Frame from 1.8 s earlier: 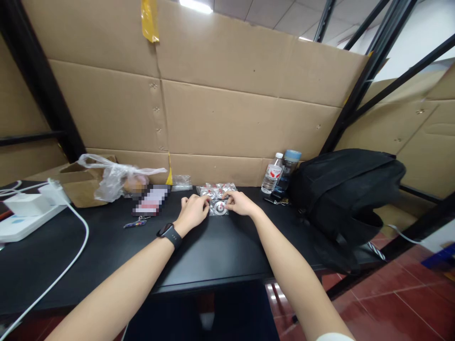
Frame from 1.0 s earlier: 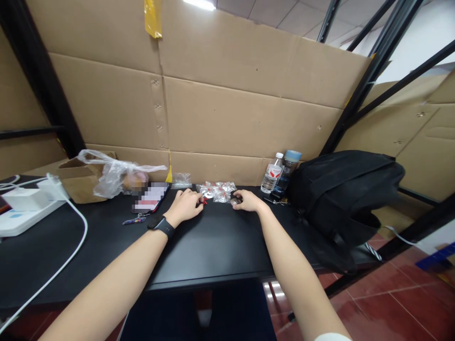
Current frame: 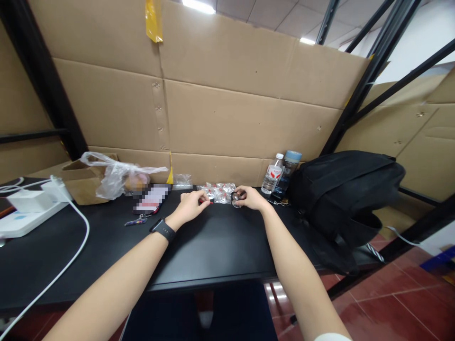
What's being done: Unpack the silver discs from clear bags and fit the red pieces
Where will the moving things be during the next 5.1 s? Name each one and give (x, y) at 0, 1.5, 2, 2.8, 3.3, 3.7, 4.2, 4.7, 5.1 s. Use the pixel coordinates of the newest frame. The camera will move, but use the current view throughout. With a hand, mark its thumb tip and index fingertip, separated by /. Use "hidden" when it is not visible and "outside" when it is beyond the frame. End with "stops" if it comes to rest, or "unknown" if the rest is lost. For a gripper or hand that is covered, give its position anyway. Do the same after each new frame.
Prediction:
small clear plastic bag: (183, 187) (183, 187) (183, 187) (183, 187) (183, 187) (184, 188) (185, 190) (193, 191) hidden
silver disc: (239, 196) (218, 196) (217, 197) (218, 203) (216, 222) stops
small red piece: (208, 198) (211, 196) (212, 197) (213, 205) (218, 220) stops
left hand: (209, 202)/(208, 203) (211, 195)/(211, 197) (212, 198)/(212, 200) (214, 212)/(214, 203) (186, 196)/(189, 189) (184, 196)/(186, 195) (182, 194)/(186, 193) (194, 201)/(199, 198) (203, 205)/(205, 206)
right hand: (236, 205)/(234, 193) (217, 193)/(214, 201) (214, 200)/(215, 203) (219, 204)/(219, 205) (220, 213)/(221, 214) (225, 206)/(224, 205) (234, 203)/(232, 200) stops

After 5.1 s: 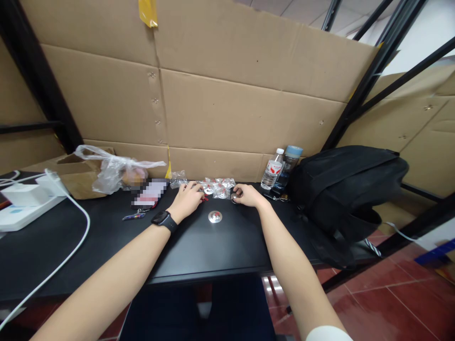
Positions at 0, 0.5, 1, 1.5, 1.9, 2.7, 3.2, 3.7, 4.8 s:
silver disc: (236, 194) (234, 187) (233, 188) (224, 187) (221, 189) (219, 187) (217, 188) (218, 189) (223, 206)
small red piece: (205, 198) (205, 198) (207, 208) (212, 193) (212, 191) (211, 189) (209, 189) (211, 189) (225, 202)
left hand: (201, 200)/(204, 201) (198, 196)/(201, 197) (206, 208)/(206, 210) (213, 194)/(213, 194) (211, 190)/(212, 190) (208, 188)/(209, 187) (207, 189)/(208, 188) (209, 189)/(211, 188) (215, 214)/(216, 219)
right hand: (236, 201)/(234, 193) (230, 196)/(230, 188) (229, 197)/(229, 189) (219, 196)/(221, 186) (216, 198)/(218, 186) (212, 196)/(217, 188) (211, 194)/(215, 188) (214, 189)/(214, 192) (227, 208)/(224, 205)

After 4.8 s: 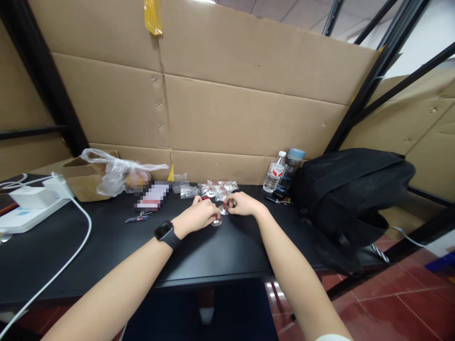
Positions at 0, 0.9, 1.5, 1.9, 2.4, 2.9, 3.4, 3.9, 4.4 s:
small clear plastic bag: (189, 192) (189, 192) (190, 192) (191, 192) (224, 212) (225, 211) (225, 214) stops
silver disc: (217, 221) (206, 192) (208, 194) (223, 192) (235, 200) (236, 207) (229, 211) stops
silver disc: (225, 209) (219, 195) (216, 194) (224, 192) (236, 199) (238, 206) (231, 210) stops
small red piece: (218, 217) (209, 191) hidden hidden hidden hidden hidden hidden hidden
small red piece: (227, 205) (219, 192) (218, 193) (226, 196) (235, 201) (236, 209) (230, 208) hidden hidden
left hand: (217, 217)/(218, 222) (209, 192)/(209, 193) (208, 195)/(208, 190) (186, 201)/(190, 189) (216, 222)/(222, 223) (219, 231)/(230, 223) (219, 230)/(232, 225) (215, 230)/(230, 228) (219, 215)/(219, 213)
right hand: (229, 211)/(225, 207) (217, 193)/(219, 193) (216, 198)/(213, 188) (218, 197)/(216, 184) (235, 211)/(229, 200) (236, 223)/(238, 214) (236, 219)/(234, 214) (224, 210)/(225, 201) (233, 216)/(230, 208)

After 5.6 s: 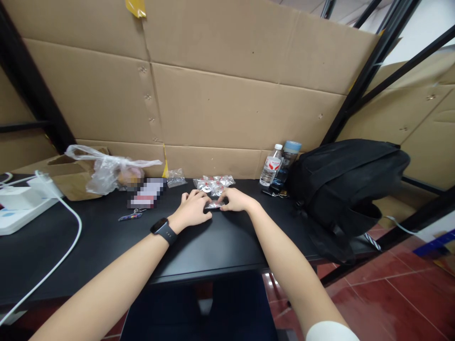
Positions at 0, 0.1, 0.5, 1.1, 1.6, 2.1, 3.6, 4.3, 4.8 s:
small clear plastic bag: (215, 204) (214, 203) (216, 200) (220, 187) (216, 187) stops
silver disc: (215, 204) (214, 203) (217, 200) (223, 187) hidden hidden hidden hidden hidden
silver disc: hidden hidden (219, 199) (224, 186) hidden hidden hidden hidden hidden
silver disc: hidden hidden hidden hidden hidden (233, 193) (215, 187) stops
small red piece: hidden hidden hidden (203, 196) (203, 208) (204, 196) (207, 189) stops
left hand: (209, 212)/(211, 205) (207, 209)/(211, 204) (207, 203)/(207, 206) (194, 198)/(203, 190) (198, 207)/(199, 209) (204, 199)/(208, 200) (205, 190)/(207, 189) (208, 193)/(209, 193) (208, 193)/(209, 194)
right hand: (222, 210)/(218, 203) (221, 207)/(218, 204) (220, 207)/(215, 198) (228, 189)/(228, 180) (218, 193)/(217, 184) (232, 201)/(230, 193) (208, 196)/(210, 187) (210, 194)/(210, 192) (210, 194)/(211, 196)

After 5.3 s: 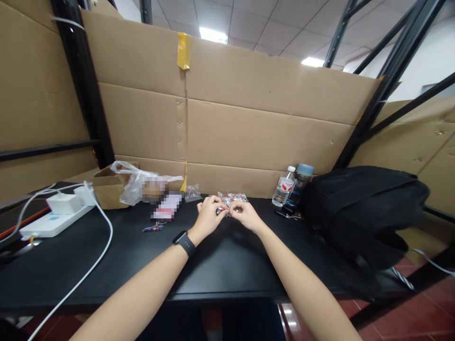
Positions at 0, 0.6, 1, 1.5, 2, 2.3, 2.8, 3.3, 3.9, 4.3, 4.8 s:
silver disc: (232, 208) (226, 209) (232, 209) (233, 227) stops
silver disc: hidden hidden hidden hidden (248, 216) (249, 217) (251, 216) (233, 204) (231, 205) (232, 208) (230, 211)
small red piece: (228, 209) (229, 209) (233, 212) (237, 225) stops
small red piece: hidden hidden hidden (217, 222) (222, 217) (224, 216) (222, 211) (223, 205) (224, 206) (228, 206) (228, 211)
left hand: (227, 211)/(228, 211) (231, 220)/(230, 206) (226, 226)/(225, 209) (214, 219)/(213, 224) (223, 218)/(222, 218) (224, 216)/(224, 218) (224, 212)/(223, 214) (224, 206)/(224, 205) (224, 207)/(225, 206) (225, 206)/(225, 206) (227, 216)/(226, 215)
right hand: (230, 212)/(230, 215) (231, 213)/(231, 215) (236, 214)/(236, 215) (241, 223)/(239, 219) (247, 222)/(246, 213) (248, 223)/(248, 215) (252, 225)/(248, 214) (228, 214)/(229, 199) (226, 210)/(228, 203) (228, 206)/(228, 210) (229, 210)/(230, 214)

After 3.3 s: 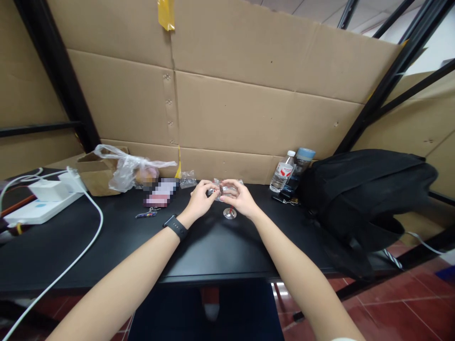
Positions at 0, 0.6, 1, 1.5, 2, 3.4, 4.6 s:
silver disc: (230, 213) (230, 213) (230, 213) (230, 213) (215, 196) (227, 196) (228, 196)
small red piece: (232, 210) (232, 210) (232, 210) (232, 210) (215, 195) hidden hidden
small red piece: (218, 191) (219, 192) (222, 192) (223, 198) (230, 195) (224, 197) (223, 198)
left hand: (219, 192)/(219, 192) (219, 193)/(220, 192) (220, 193)/(220, 192) (223, 202)/(221, 201) (218, 198)/(218, 199) (167, 189)/(164, 183) (155, 194)/(165, 180)
right hand: (223, 200)/(224, 185) (220, 196)/(223, 189) (223, 192)/(223, 196) (223, 196)/(225, 200) (226, 200)/(227, 201) (222, 201)/(221, 190) (222, 203)/(220, 193)

